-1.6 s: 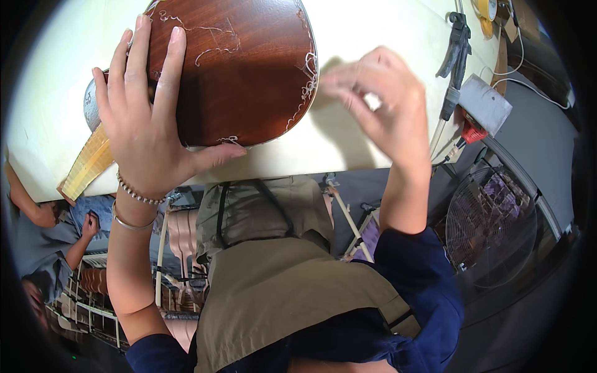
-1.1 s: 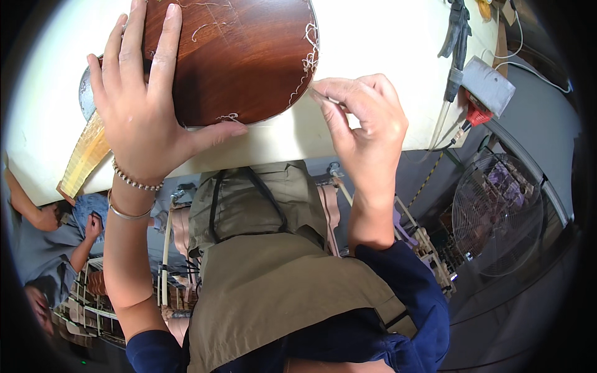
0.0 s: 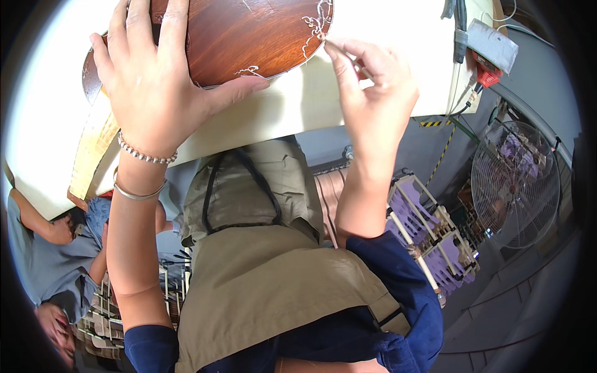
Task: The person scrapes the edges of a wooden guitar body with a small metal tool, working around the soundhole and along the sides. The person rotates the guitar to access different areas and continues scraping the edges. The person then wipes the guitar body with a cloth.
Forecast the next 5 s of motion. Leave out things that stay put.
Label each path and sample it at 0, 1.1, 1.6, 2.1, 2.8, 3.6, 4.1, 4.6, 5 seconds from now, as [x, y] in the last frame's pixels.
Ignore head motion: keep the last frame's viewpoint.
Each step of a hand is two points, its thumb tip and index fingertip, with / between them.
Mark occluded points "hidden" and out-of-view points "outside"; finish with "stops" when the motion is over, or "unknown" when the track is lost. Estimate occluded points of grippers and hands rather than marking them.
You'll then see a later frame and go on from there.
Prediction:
small brown wooden guitar: [207, 39] [208, 38] [180, 35] [178, 25] [183, 56] [217, 68] [254, 55] [264, 54] [277, 50]
small metal scraper blade: [340, 51] [341, 62] [351, 85] outside outside hidden outside outside outside
left hand: [252, 77]/outside [240, 55]/outside [237, 143]/[228, 98] [67, 134]/[76, 111] unknown
right hand: [329, 54]/[335, 39] [321, 60]/[328, 53] [357, 76]/[346, 73] outside outside unknown

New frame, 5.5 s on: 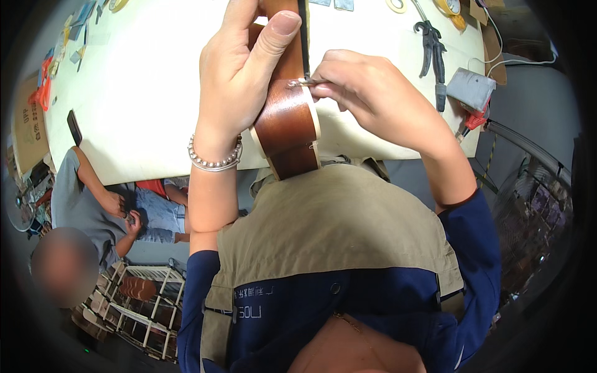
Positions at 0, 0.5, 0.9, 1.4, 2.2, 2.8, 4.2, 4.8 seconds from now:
small brown wooden guitar: [285, 110] [279, 108] [278, 108] [310, 122] [325, 127] [325, 128] [297, 114] [289, 106]
small metal scraper blade: [311, 83] [304, 77] [337, 127] [354, 114] [356, 112] [355, 108] [329, 98] [329, 119]
left hand: [269, 12]/outside [258, 6]/outside [267, 9]/outside [314, 40]/outside [345, 47]/outside [347, 46]/outside [295, 24]/outside [285, 4]/outside
right hand: [323, 95]/[323, 90] [326, 98]/[310, 89] [346, 133]/[349, 124] [359, 115]/[357, 107] [359, 120]/[359, 116] [358, 116]/[359, 110] [338, 105]/[335, 96] [340, 119]/[334, 113]

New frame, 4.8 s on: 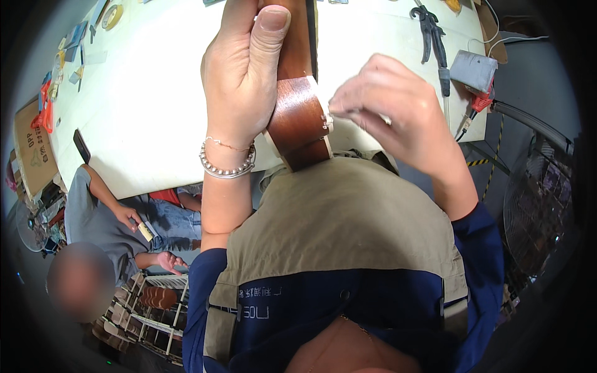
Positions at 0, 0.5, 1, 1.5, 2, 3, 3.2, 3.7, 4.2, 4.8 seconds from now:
small brown wooden guitar: [297, 104] [292, 104] [281, 98] [266, 88] [266, 88] [269, 94] [271, 95] stops
small metal scraper blade: [338, 114] [323, 82] [315, 79] [330, 60] [275, 41] [335, 172] [325, 140] [290, 45] [290, 62] [280, 50]
left hand: [282, 3]/outside [259, 3]/outside outside outside outside [225, 1]/[249, 3] outside [226, 6]/[250, 12] [226, 8]/[253, 13] [222, 8]/[246, 12]
right hand: [348, 113]/[343, 107] [341, 84]/[334, 75] [331, 81]/[320, 70] [328, 57]/[333, 59] [284, 43]/[290, 47] [349, 166]/[340, 160] [356, 106]/[360, 93] [289, 52]/[287, 47] [290, 58]/[293, 54] [292, 51]/[286, 48]

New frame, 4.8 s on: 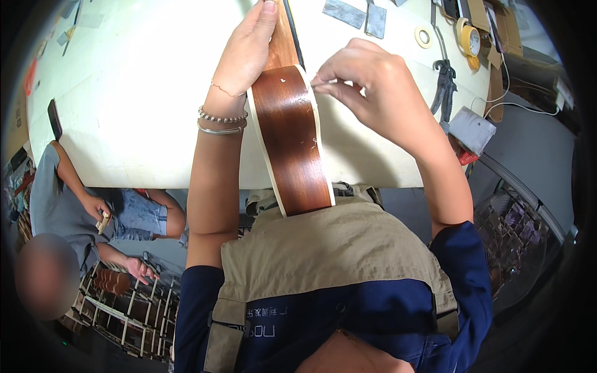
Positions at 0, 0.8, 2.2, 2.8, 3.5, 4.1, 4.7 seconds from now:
small metal scraper blade: [319, 86] [321, 104] [324, 140] [327, 145] [322, 129] [335, 175] [339, 197]
left hand: [259, 4]/[279, 16] [256, 8]/[274, 18] [270, 12]/[283, 9] [278, 15]/[285, 7] [278, 11]/[285, 0] [274, 13]/[280, 8] [264, 20]/[277, 18]
right hand: [331, 92]/[327, 87] [324, 109]/[327, 105] [330, 143]/[328, 136] [332, 149]/[332, 142] [328, 137]/[329, 134] [343, 178]/[338, 170] [342, 194]/[342, 192]

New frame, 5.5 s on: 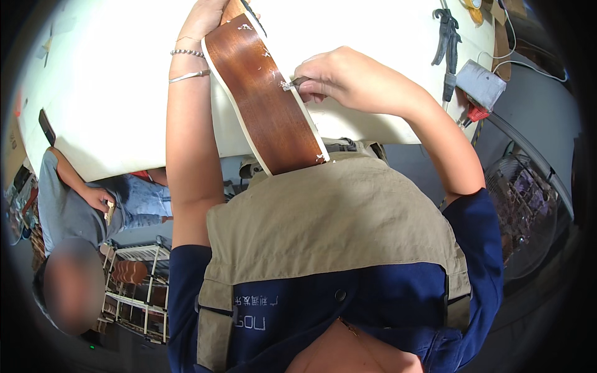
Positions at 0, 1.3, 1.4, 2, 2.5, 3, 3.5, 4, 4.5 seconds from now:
small brown wooden guitar: [257, 82] [268, 80] [267, 79] [265, 79] [260, 79] [239, 66] [252, 151] [254, 139] [261, 86]
small metal scraper blade: [297, 83] [330, 130] [318, 109] [318, 115] [325, 130] [378, 130] [382, 130] [332, 111] [346, 26]
left hand: outside outside outside outside outside outside [146, 203]/[158, 160] [219, 158]/[252, 150] [231, 125]/[257, 142]
right hand: [308, 95]/[305, 97] [349, 129]/[336, 127] [338, 111]/[323, 108] [342, 116]/[325, 111] [347, 129]/[331, 127] [347, 156]/[351, 117] [350, 149]/[346, 129] [312, 130]/[292, 97] [306, 46]/outside

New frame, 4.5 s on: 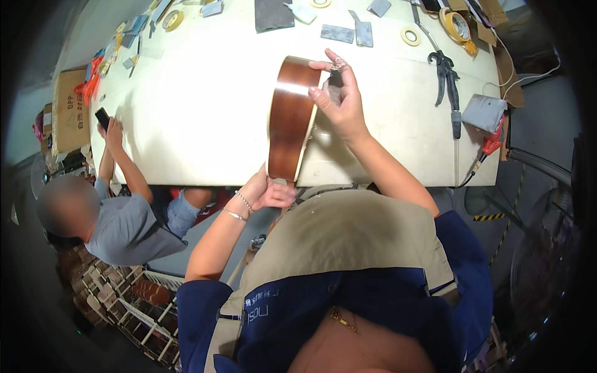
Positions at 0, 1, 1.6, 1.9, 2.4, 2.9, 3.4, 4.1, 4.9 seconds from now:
small brown wooden guitar: [291, 126] [296, 107] [297, 111] [298, 114] [295, 113] [297, 102] [299, 98] [302, 97] [305, 97]
small metal scraper blade: [336, 76] [334, 61] [319, 93] [310, 124] [317, 177] [341, 67] [334, 58] [335, 59] [339, 56]
left hand: [272, 160]/[291, 179] [284, 128]/[285, 99] [293, 110]/[292, 81] [294, 107]/[291, 77] [292, 108]/[291, 78] [302, 129]/[289, 93] [306, 137]/[290, 98] [309, 134]/[289, 94] [309, 134]/[295, 97]
right hand: [308, 91]/[325, 52] [333, 64]/[332, 76] [332, 102]/[321, 93] [322, 133]/[314, 125] [325, 184]/[325, 182] [342, 71]/[338, 82] [330, 62]/[334, 73] [334, 65]/[332, 71] [336, 59]/[338, 68]

